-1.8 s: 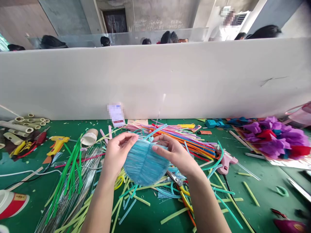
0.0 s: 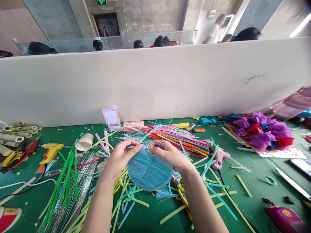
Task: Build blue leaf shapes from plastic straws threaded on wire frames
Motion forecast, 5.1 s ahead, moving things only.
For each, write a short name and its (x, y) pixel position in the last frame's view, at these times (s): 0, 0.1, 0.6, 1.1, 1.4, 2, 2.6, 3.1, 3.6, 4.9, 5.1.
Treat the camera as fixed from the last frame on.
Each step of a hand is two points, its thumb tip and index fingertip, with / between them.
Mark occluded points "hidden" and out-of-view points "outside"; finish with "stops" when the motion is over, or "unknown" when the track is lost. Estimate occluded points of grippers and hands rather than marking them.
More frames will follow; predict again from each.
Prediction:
blue woven leaf on wire stem: (149, 168) (148, 167) (151, 168) (147, 167) (145, 169) (145, 172) (147, 168) (146, 171) (145, 171) (142, 175) (142, 177)
left hand: (142, 146)/(141, 148) (143, 145)/(141, 148) (145, 144)/(144, 148) (143, 143)/(141, 146) (141, 143)/(141, 145) (142, 145)/(140, 150) (142, 147)/(139, 151) (140, 145)/(137, 151) (140, 151)/(136, 153) (135, 156)/(130, 159) (135, 157)/(130, 159)
right hand: (148, 146)/(150, 151) (146, 146)/(148, 151) (149, 149)/(154, 152) (145, 145)/(150, 150) (148, 142)/(149, 147) (145, 153)/(147, 151) (142, 151)/(144, 153) (140, 153)/(143, 157) (142, 149)/(144, 154) (140, 151)/(143, 157) (140, 158)/(141, 158)

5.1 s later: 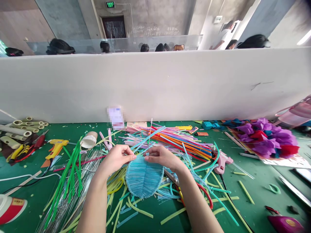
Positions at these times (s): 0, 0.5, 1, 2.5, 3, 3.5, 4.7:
blue woven leaf on wire stem: (144, 176) (146, 183) (149, 163) (129, 189) (129, 168) (139, 125) (126, 126)
left hand: (139, 157)/(133, 158) (140, 161)/(136, 162) (143, 150)/(141, 146) (145, 160)/(142, 161) (129, 139)/(129, 136) (145, 140)/(141, 130) (138, 139)/(128, 127)
right hand: (143, 157)/(144, 158) (141, 163)/(143, 163) (148, 147)/(150, 149) (146, 171)/(148, 170) (143, 153)/(147, 156) (154, 138)/(155, 145) (154, 136)/(149, 142)

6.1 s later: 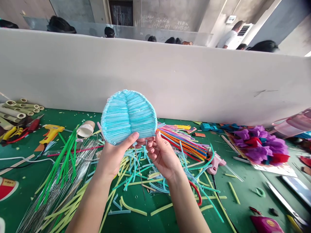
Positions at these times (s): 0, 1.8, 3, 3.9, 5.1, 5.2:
blue woven leaf on wire stem: (129, 118) (131, 117) (143, 121) (159, 118) (152, 116) (147, 115)
left hand: (139, 134)/(137, 131) (135, 129)/(133, 129) (122, 130)/(134, 131) (139, 135)/(134, 140) (130, 127)/(130, 130) (126, 125)/(126, 127)
right hand: (160, 131)/(151, 142) (143, 138)/(142, 142) (155, 132)/(153, 130) (147, 137)/(153, 136) (144, 138)/(146, 131) (147, 138)/(153, 127)

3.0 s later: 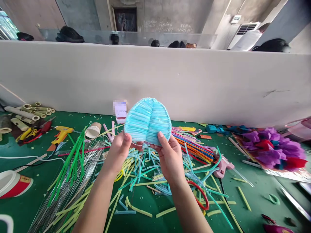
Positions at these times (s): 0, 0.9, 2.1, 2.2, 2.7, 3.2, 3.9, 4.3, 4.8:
blue woven leaf on wire stem: (148, 122) (163, 120) (157, 118) (152, 117) (157, 123) (145, 151) (145, 182) (144, 176) (143, 169)
left hand: (128, 131)/(139, 132) (144, 136)/(140, 141) (136, 128)/(136, 131) (132, 127)/(132, 129) (136, 130)/(136, 131) (134, 142)/(139, 142) (138, 161)/(140, 163) (132, 172)/(135, 171) (135, 168)/(136, 164)
right hand: (160, 133)/(158, 131) (152, 138)/(158, 137) (150, 139)/(151, 132) (152, 139)/(158, 128) (157, 149)/(166, 131) (164, 146)/(155, 153) (159, 165)/(159, 167) (156, 173)/(155, 173) (158, 163)/(155, 162)

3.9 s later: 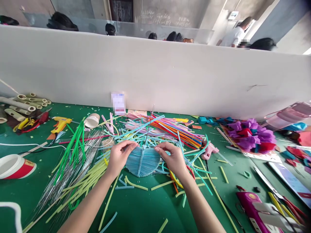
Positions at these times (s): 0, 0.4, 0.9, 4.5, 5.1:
blue woven leaf on wire stem: (142, 161) (141, 155) (141, 151) (122, 143) (109, 153)
left hand: (137, 143)/(138, 146) (131, 152)/(134, 151) (134, 150)/(134, 148) (108, 144)/(112, 142) (104, 155)/(101, 147)
right hand: (155, 146)/(154, 149) (152, 152)/(151, 152) (154, 145)/(151, 145) unknown

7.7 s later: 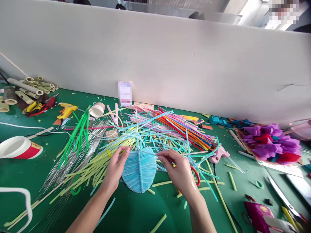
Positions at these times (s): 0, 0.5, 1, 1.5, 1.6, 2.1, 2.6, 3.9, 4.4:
blue woven leaf on wire stem: (139, 170) (139, 173) (141, 172) (134, 158) (134, 158) (134, 163) (138, 162) (150, 149) (150, 149)
left hand: (130, 148)/(131, 150) (136, 151)/(137, 150) (135, 153)/(136, 153) (130, 159)/(134, 152) (129, 159)/(133, 152) (134, 165)/(136, 160) (133, 164)/(136, 164) (145, 162)/(148, 162) (145, 161)/(147, 164)
right hand: (161, 155)/(157, 156) (146, 157)/(143, 155) (153, 153)/(151, 152) (153, 159)/(147, 156) (151, 160)/(145, 158) (146, 161)/(146, 150) (154, 153)/(148, 153) (153, 163)/(150, 164) (153, 162)/(150, 162)

